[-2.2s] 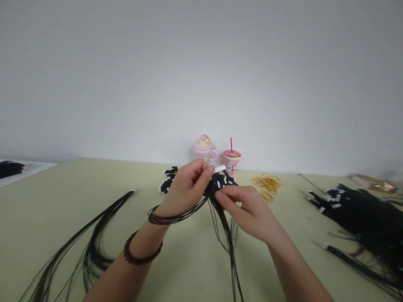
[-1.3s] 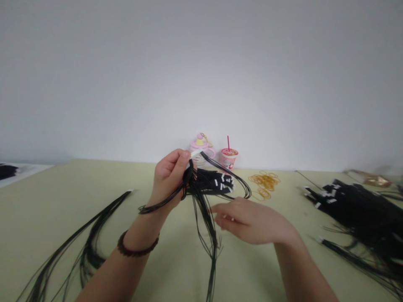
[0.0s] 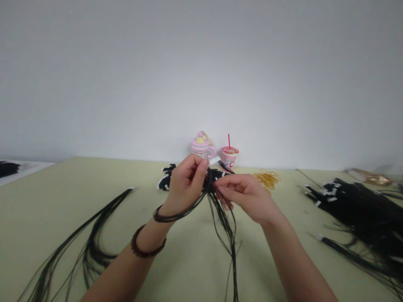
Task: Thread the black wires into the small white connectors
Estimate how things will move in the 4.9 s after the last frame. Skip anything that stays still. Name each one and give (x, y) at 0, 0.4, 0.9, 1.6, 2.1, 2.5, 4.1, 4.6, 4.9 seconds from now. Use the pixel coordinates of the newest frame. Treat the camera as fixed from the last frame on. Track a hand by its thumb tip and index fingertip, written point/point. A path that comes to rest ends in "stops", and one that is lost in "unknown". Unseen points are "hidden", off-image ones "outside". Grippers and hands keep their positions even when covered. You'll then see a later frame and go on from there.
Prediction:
bundle of black wires: (210, 186) (210, 187) (211, 186) (213, 189) (214, 192) (212, 190) (185, 175) (200, 181) (210, 187)
small white connector: (214, 160) (216, 161) (216, 160) (220, 164) (221, 166) (220, 163) (188, 147) (204, 153) (214, 161)
left hand: (208, 161)/(204, 174) (209, 162)/(206, 174) (209, 161)/(207, 175) (212, 167)/(210, 177) (214, 170)/(212, 179) (214, 166)/(211, 177) (185, 148)/(182, 159) (199, 150)/(198, 166) (211, 159)/(205, 175)

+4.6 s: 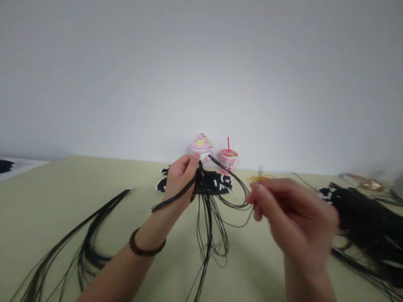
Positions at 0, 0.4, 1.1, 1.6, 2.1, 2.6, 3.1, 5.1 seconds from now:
bundle of black wires: (200, 183) (210, 189) (212, 192) (213, 194) (214, 200) (213, 198) (207, 193) (197, 188)
small white connector: (204, 156) (215, 164) (218, 167) (223, 172) (226, 177) (224, 176) (218, 171) (205, 158)
left hand: (199, 153)/(198, 168) (211, 162)/(205, 178) (215, 165)/(209, 182) (221, 170)/(214, 186) (229, 176)/(221, 193) (227, 175)/(223, 185) (219, 167)/(217, 176) (206, 158)/(205, 171)
right hand: (258, 186)/(258, 189) (223, 184)/(222, 192) (227, 181)/(225, 186) (231, 182)/(229, 188) (233, 186)/(234, 194) (230, 185)/(228, 191) (233, 185)/(232, 184) (298, 212)/(283, 202)

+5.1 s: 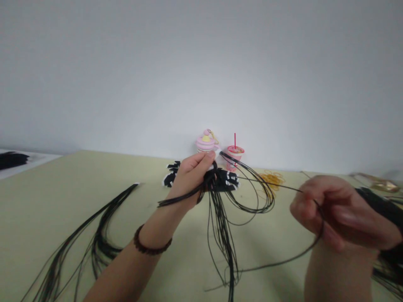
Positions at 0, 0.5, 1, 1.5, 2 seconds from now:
small white connector: (217, 153) (217, 154) (218, 156) (224, 156) (225, 158)
left hand: (219, 153)/(217, 166) (218, 153)/(216, 164) (219, 154)/(218, 166) (226, 156)/(221, 169) (227, 156)/(222, 171)
right hand: (327, 210)/(309, 198) outside/(383, 166) (387, 176)/(354, 171) (245, 182)/(246, 193) (244, 184)/(247, 196)

